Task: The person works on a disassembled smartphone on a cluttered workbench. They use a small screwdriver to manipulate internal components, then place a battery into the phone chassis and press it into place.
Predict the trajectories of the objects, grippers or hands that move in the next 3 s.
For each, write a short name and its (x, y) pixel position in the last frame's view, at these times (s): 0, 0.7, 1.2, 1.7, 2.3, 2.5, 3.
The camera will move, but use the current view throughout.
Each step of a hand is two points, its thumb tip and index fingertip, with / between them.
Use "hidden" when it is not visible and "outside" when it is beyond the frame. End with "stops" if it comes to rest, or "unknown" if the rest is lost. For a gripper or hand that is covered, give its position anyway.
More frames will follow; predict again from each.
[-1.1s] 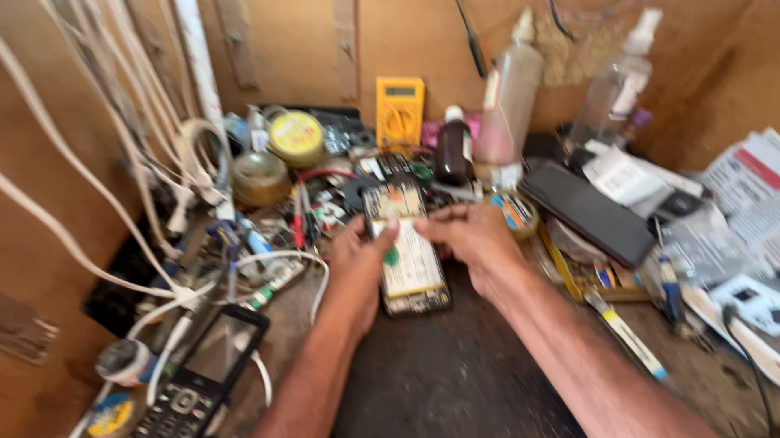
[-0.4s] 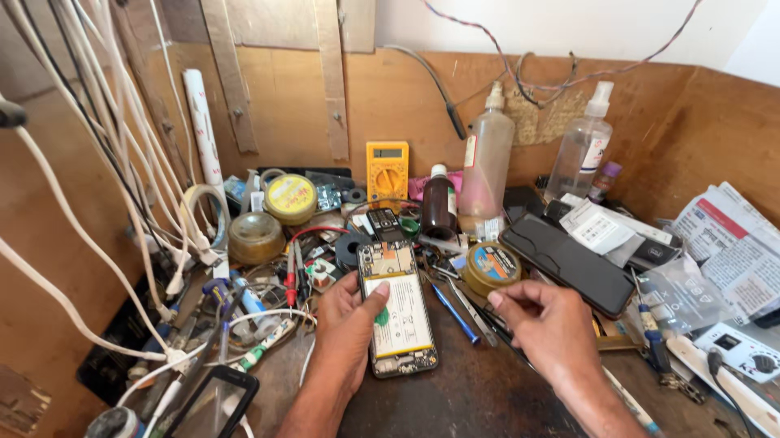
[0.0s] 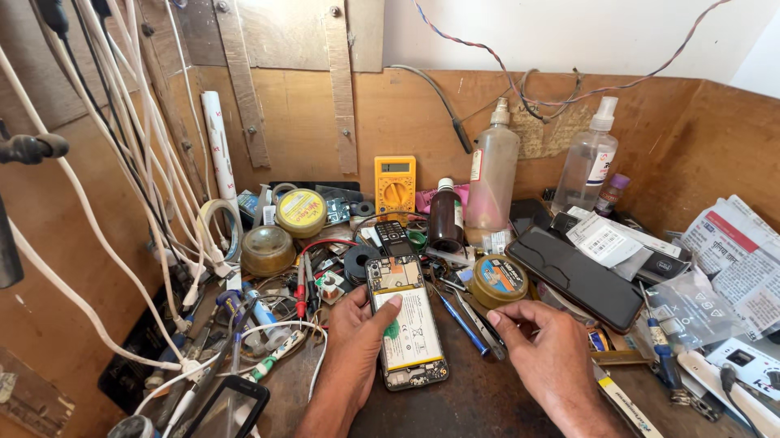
opened smartphone with white battery: (406, 321) (398, 318) (390, 306) (397, 295) (395, 254) (386, 249) (385, 256)
left hand: (398, 300)/(398, 285) (390, 299)/(388, 284) (377, 289)/(382, 280) (352, 275)/(390, 274) (351, 281)/(349, 279) (361, 280)/(353, 272) (367, 290)/(359, 280)
right hand: (492, 319)/(500, 317) (436, 324)/(444, 313) (374, 349)/(409, 279) (387, 331)/(415, 303) (383, 274)/(422, 274) (371, 262)/(416, 240) (375, 266)/(413, 245)

